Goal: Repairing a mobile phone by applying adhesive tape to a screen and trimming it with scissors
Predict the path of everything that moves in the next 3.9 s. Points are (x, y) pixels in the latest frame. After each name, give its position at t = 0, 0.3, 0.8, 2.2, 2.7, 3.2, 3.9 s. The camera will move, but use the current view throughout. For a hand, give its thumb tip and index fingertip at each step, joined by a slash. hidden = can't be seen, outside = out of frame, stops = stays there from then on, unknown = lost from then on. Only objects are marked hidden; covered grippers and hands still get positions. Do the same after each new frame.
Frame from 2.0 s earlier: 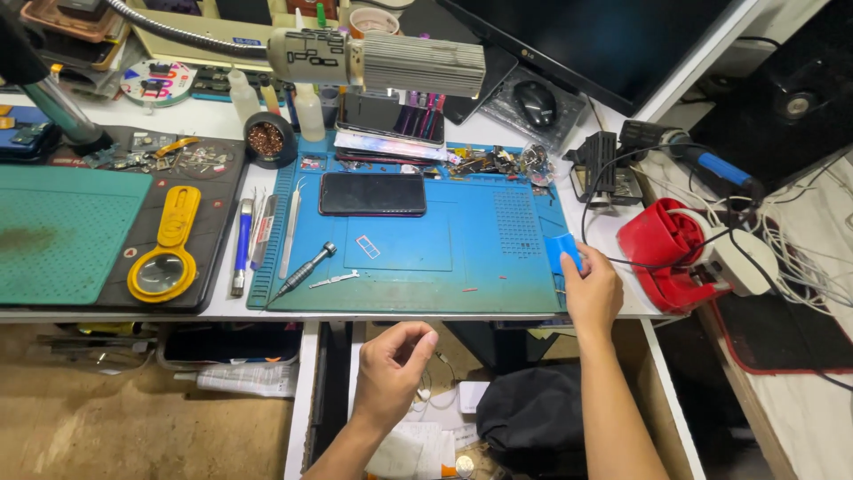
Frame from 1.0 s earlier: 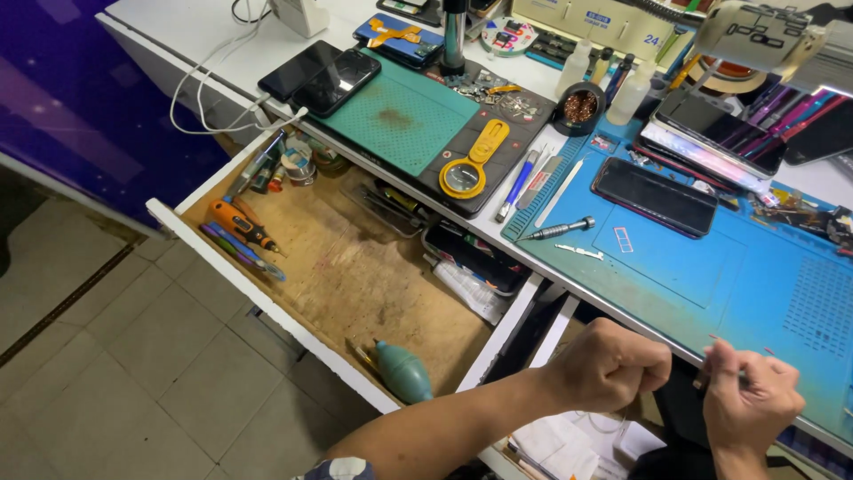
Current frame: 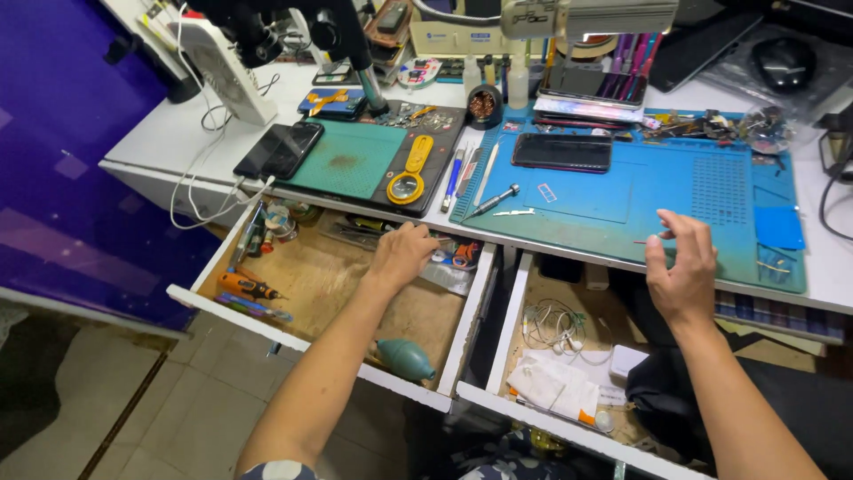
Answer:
black strip with gold patterned side: (465, 258) (485, 265) (566, 275) (628, 294) (609, 279) (611, 264) (624, 251)
small green and red sticker: hidden (448, 373) (457, 368) (420, 291) (427, 239) stops
left hand: (430, 250)/(431, 249) (491, 256)/(494, 258) (568, 268)/(569, 275) (421, 297)/(425, 293) (402, 232)/(408, 225) (473, 232)/(484, 225) (578, 286)/(562, 308)
right hand: (655, 241)/(660, 214) (617, 246)/(610, 218) (591, 257)/(602, 226) (641, 245)/(642, 239) (632, 246)/(661, 212) (638, 235)/(679, 194) (632, 241)/(606, 245)

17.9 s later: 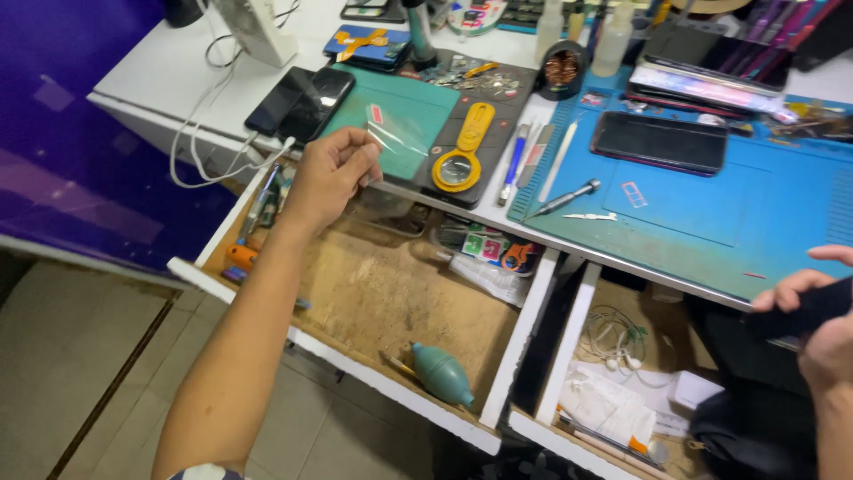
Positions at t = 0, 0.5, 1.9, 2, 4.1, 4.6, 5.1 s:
black strip with gold patterned side: hidden (773, 298) (658, 271) (662, 270) hidden hidden (665, 266)
left hand: (379, 151)/(386, 148) (739, 314)/(742, 310) (645, 306)/(652, 274) (644, 306)/(651, 273) unknown

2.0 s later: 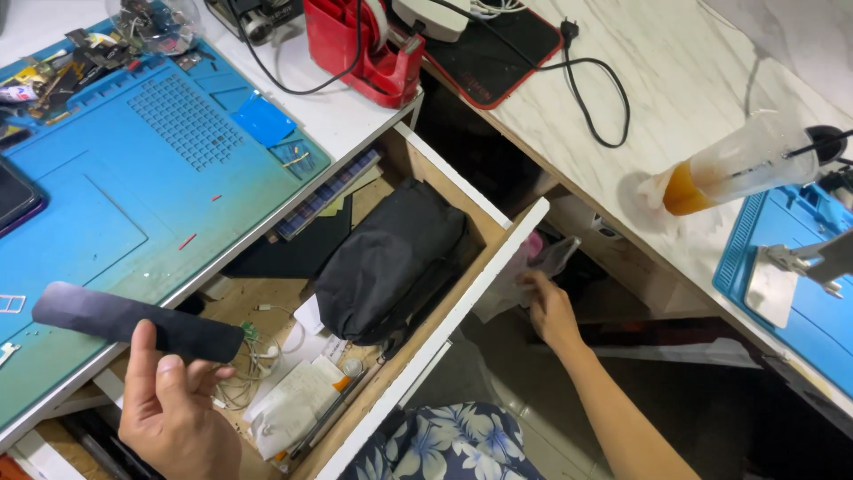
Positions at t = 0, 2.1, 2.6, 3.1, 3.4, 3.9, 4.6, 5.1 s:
black strip with gold patterned side: (139, 323) hidden hidden (109, 339) (138, 320) (175, 321) (80, 298) (126, 256)

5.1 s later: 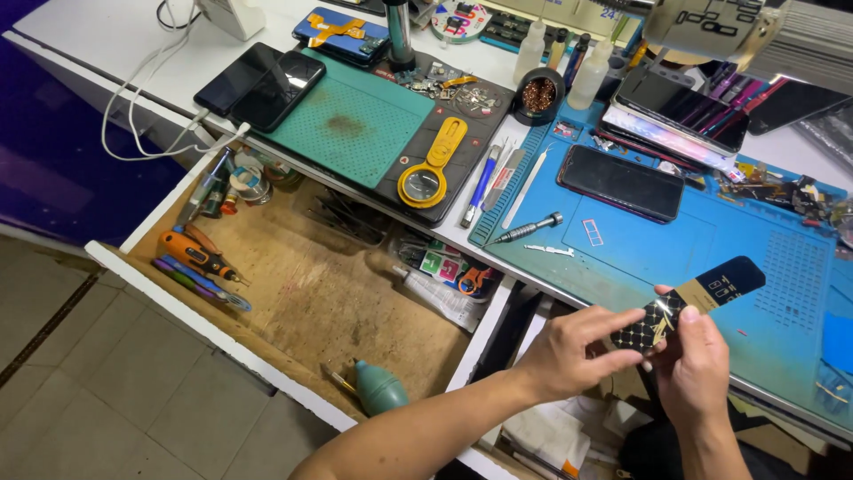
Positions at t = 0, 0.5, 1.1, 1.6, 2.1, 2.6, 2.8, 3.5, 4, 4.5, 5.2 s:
black strip with gold patterned side: (688, 305) (686, 307) (714, 320) (727, 327) (704, 326) (702, 325) (698, 330) (694, 328) (687, 329) (685, 329) (675, 326)
thin gold craft knife: (341, 383) (341, 383) (341, 383) (341, 383) (341, 383) (341, 383) (341, 395) (332, 394) (364, 243) (495, 186) (534, 243)
left hand: (635, 358)/(641, 311) (632, 358)/(631, 305) (629, 351)/(639, 324) (613, 366)/(645, 366) (631, 371)/(626, 365) (352, 364)/(350, 368) (323, 376)/(329, 382) (297, 383)/(303, 371) (310, 265)/(312, 263) (464, 221)/(457, 216) (522, 192)/(521, 202)
right hand: (688, 307)/(659, 289) (695, 310)/(666, 285) (716, 312)/(679, 293) (728, 318)/(689, 304) (701, 318)/(669, 308) (697, 319)/(661, 308) (693, 320)/(657, 311) (690, 321)/(654, 311) (686, 323)/(647, 312) (682, 324)/(645, 314) (675, 322)/(639, 312)

